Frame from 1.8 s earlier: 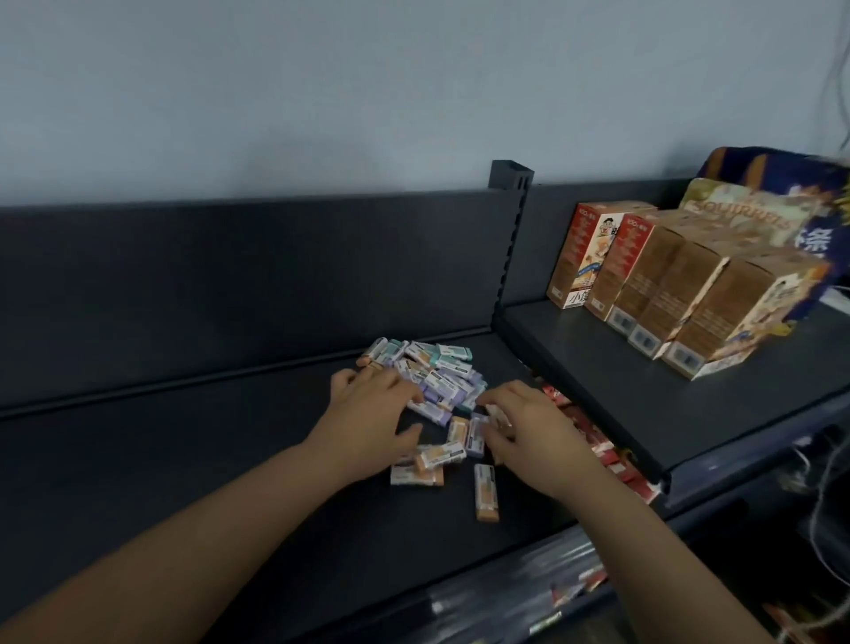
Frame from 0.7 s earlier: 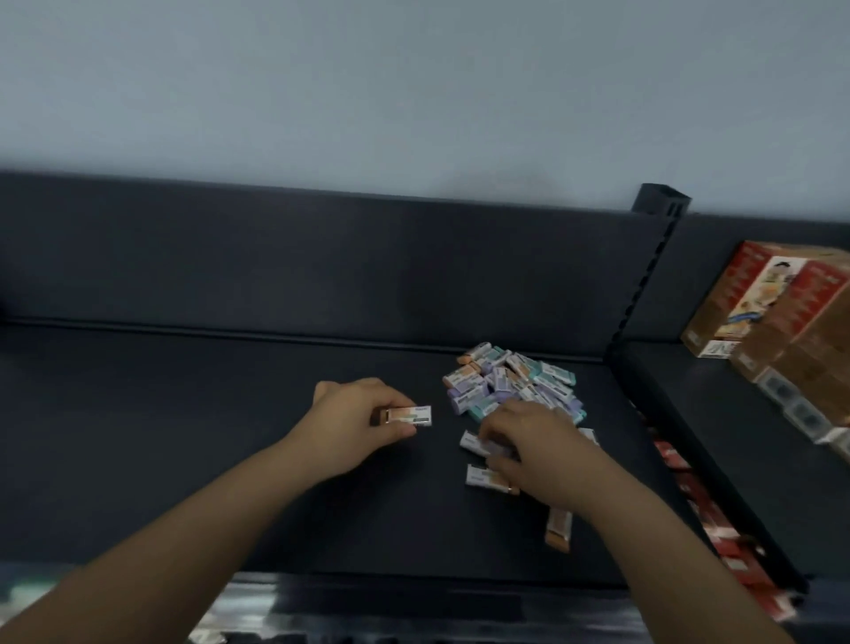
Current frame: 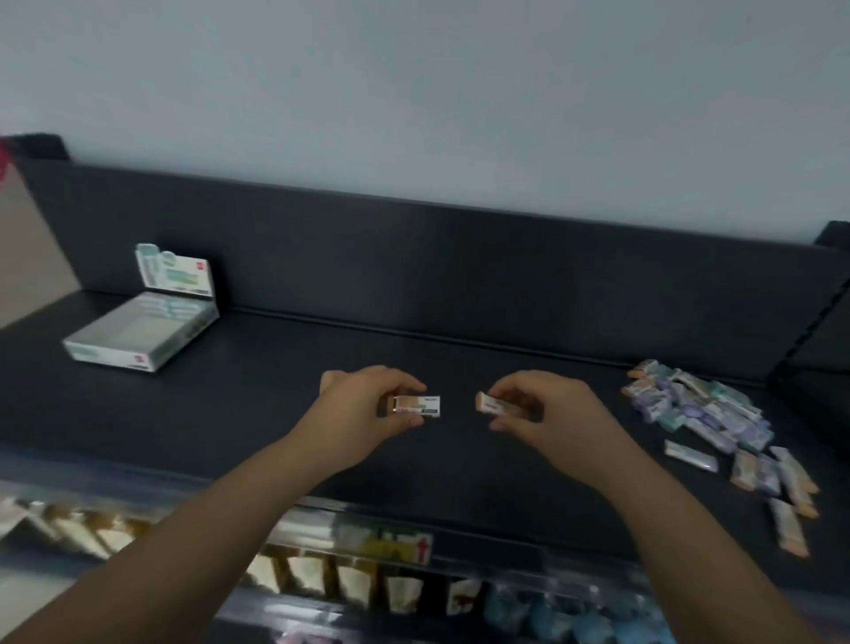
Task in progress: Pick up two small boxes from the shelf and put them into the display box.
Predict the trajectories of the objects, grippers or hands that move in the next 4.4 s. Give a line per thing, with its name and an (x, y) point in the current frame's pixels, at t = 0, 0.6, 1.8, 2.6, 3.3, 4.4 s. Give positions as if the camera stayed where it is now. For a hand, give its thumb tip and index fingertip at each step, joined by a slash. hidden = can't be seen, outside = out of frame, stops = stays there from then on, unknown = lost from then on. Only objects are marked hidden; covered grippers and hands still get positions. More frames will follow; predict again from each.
small orange-and-white box: (416, 405) (62, 382) (95, 282) (148, 314) (138, 314) (141, 313)
small orange-and-white box: (498, 405) (168, 378) (138, 304) (144, 338) (153, 336) (179, 324)
left hand: (425, 415)/(428, 386) (77, 398)/(77, 379) (106, 294)/(121, 276) (147, 310)/(148, 309) (139, 305)/(152, 309) (145, 307)/(166, 310)
right hand: (492, 429)/(489, 401) (164, 400)/(159, 374) (134, 316)/(130, 291) (140, 338)/(139, 322) (150, 336)/(147, 324) (184, 321)/(184, 314)

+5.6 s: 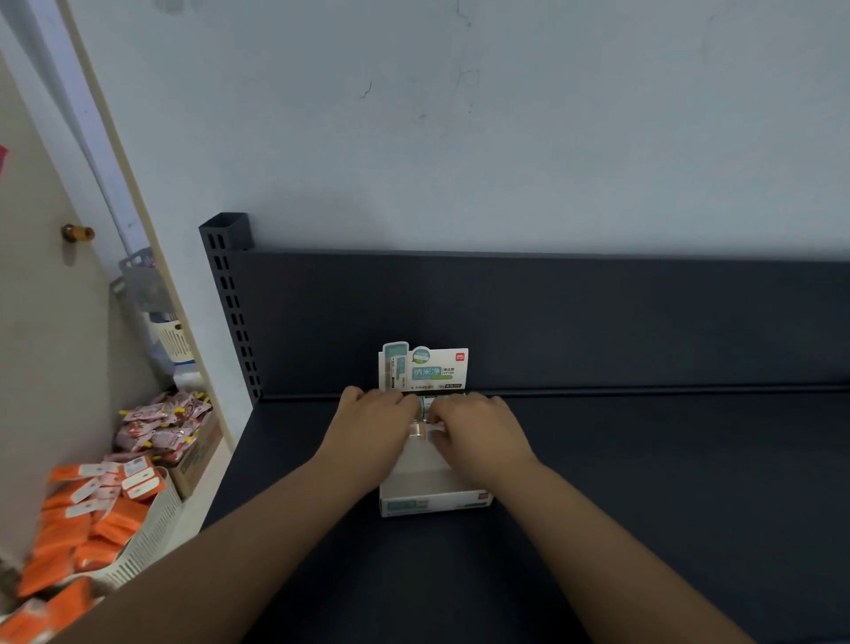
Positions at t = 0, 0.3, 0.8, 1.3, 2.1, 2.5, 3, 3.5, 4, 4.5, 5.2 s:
small orange-and-white box: hidden hidden outside outside outside outside outside outside outside outside (687, 566)
small orange-and-white box: hidden hidden hidden outside outside outside outside outside outside outside (745, 546)
left hand: (405, 420)/(416, 409) (435, 419)/(434, 394) (600, 478)/(584, 431) outside/(834, 468) outside outside outside outside outside outside (741, 602)/(708, 581)
right hand: (434, 421)/(431, 416) (482, 416)/(481, 406) (634, 477)/(632, 442) outside outside outside outside outside outside outside (839, 587)/(833, 546)

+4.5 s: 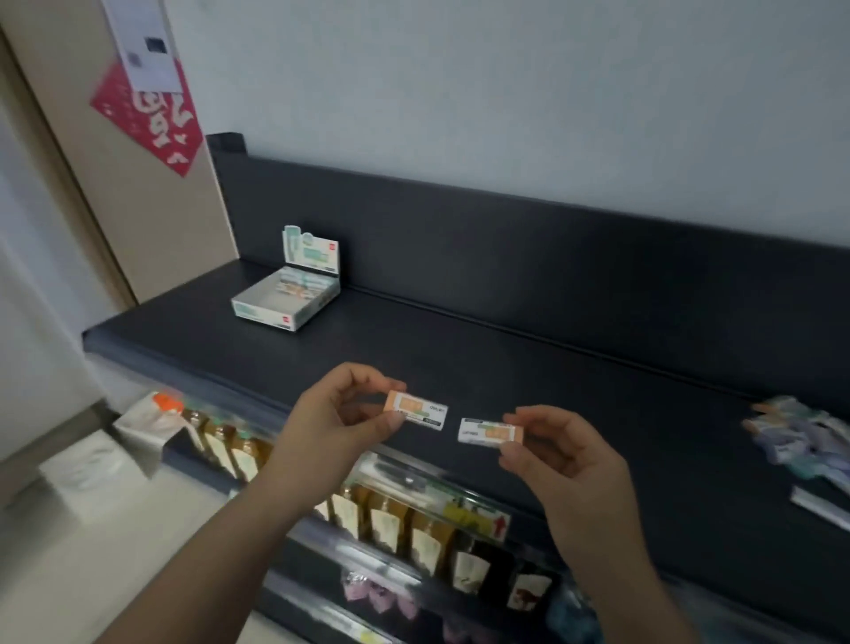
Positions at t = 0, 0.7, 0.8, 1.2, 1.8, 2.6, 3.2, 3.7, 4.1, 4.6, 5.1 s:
small orange-and-white box: (417, 410) (294, 340) (286, 316) (271, 287) (296, 280) (299, 290) (299, 291) (300, 292) (299, 290) (300, 293) hidden
small orange-and-white box: (490, 433) (352, 356) (346, 344) (320, 312) (320, 289) (310, 292) (321, 300) (324, 302) (323, 300) (328, 306) hidden
left hand: (400, 418)/(390, 395) (270, 336)/(269, 327) (260, 308)/(263, 305) (265, 293)/(259, 274) (291, 279)/(300, 268) (293, 276)/(303, 276) (289, 274)/(300, 276) (285, 275)/(295, 277) (282, 277)/(296, 273) (285, 288)/(299, 272) (312, 292)/(321, 267)
right hand: (504, 452)/(511, 423) (342, 363)/(349, 338) (338, 346)/(343, 325) (308, 306)/(315, 287) (308, 281)/(311, 269) (303, 280)/(303, 275) (316, 294)/(309, 284) (323, 288)/(321, 285) (317, 287)/(319, 285) (321, 298)/(321, 286) (336, 296)/(349, 285)

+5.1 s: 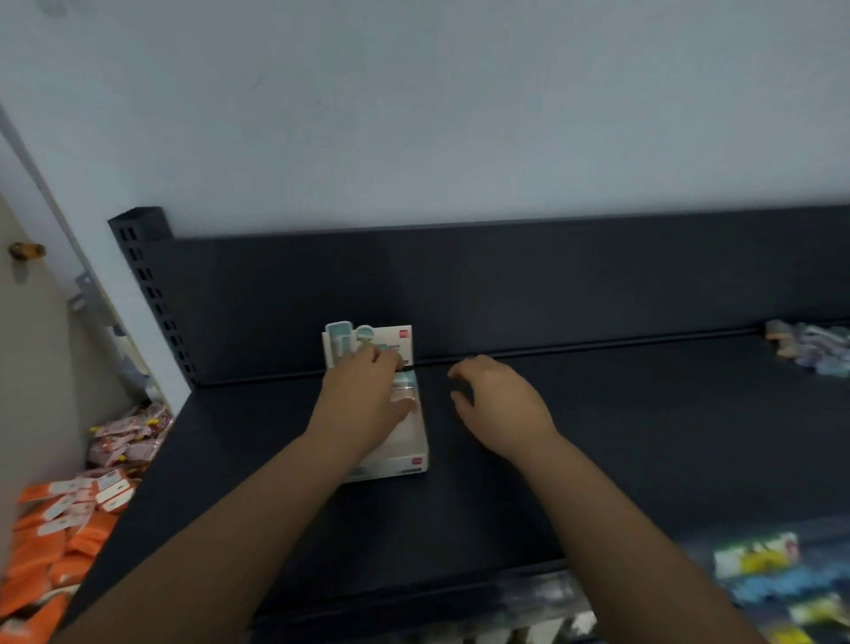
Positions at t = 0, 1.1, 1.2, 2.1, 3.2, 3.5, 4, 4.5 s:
small orange-and-white box: hidden outside outside outside (849, 413) (767, 461) (629, 501) (551, 491)
small orange-and-white box: hidden outside outside outside outside outside (734, 477) (633, 476)
left hand: (413, 395)/(402, 359) outside/(826, 416) outside outside outside (805, 468)/(817, 463) (660, 508)/(662, 496) (575, 500)/(580, 486)
right hand: (454, 387)/(449, 367) outside outside outside outside outside (748, 495)/(759, 470) (649, 501)/(645, 468)

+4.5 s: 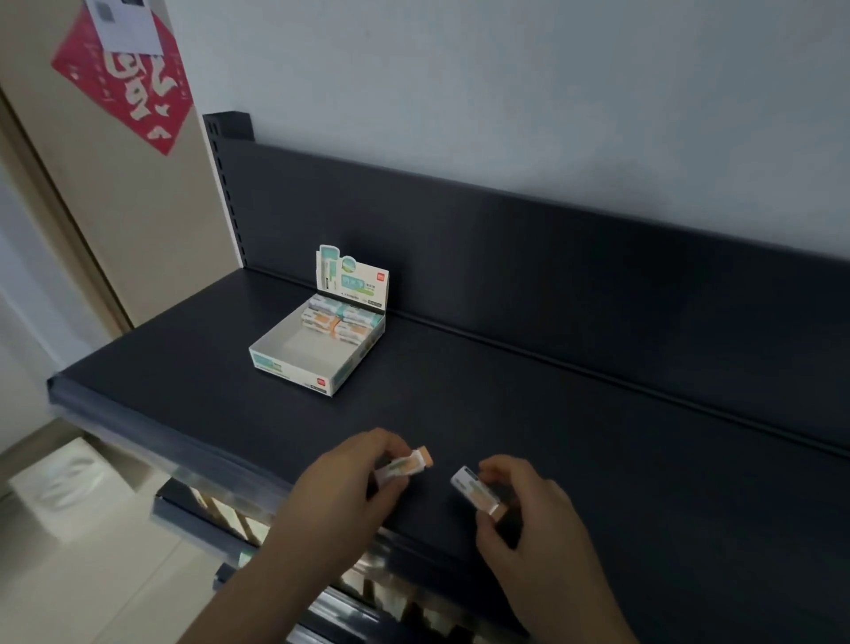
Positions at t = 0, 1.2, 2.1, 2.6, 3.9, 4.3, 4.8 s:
small orange-and-white box: (405, 465) (324, 297) (333, 316) stops
small orange-and-white box: (478, 493) (384, 396) (346, 313) (357, 320) stops
left hand: (405, 478)/(410, 467) (305, 289)/(321, 282) (311, 312)/(325, 308) (314, 306)/(330, 295) (312, 308)/(323, 292) (310, 307)/(324, 289) (311, 307)/(326, 283)
right hand: (473, 522)/(468, 482) (373, 412)/(377, 370) (332, 318)/(335, 278) (350, 327)/(352, 310) (353, 327)/(365, 311) (353, 326)/(365, 315) (346, 326)/(365, 305)

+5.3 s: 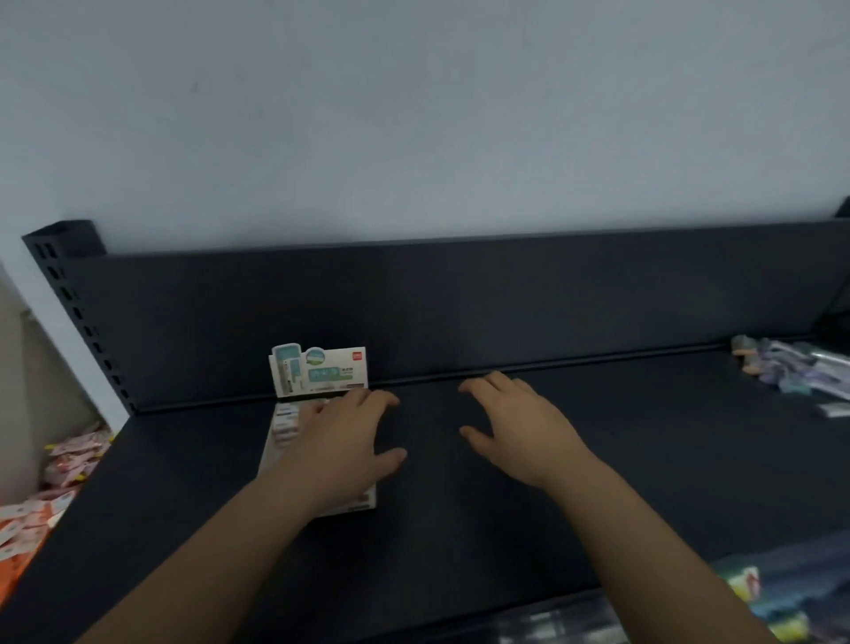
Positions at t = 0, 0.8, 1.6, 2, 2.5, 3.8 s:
small orange-and-white box: hidden (756, 363) (756, 363) (754, 365) (751, 368) (497, 436)
small orange-and-white box: hidden hidden hidden hidden (798, 356) (568, 429)
left hand: (410, 440)/(401, 388) (759, 470)/(719, 413) (802, 394)/(785, 364) (775, 354)/(762, 353) (765, 365)/(751, 355) (509, 449)/(507, 420)
right hand: (457, 421)/(456, 379) (789, 469)/(765, 421) (843, 404)/(826, 375) (817, 351)/(799, 334) (804, 355)/(785, 339) (566, 444)/(561, 426)

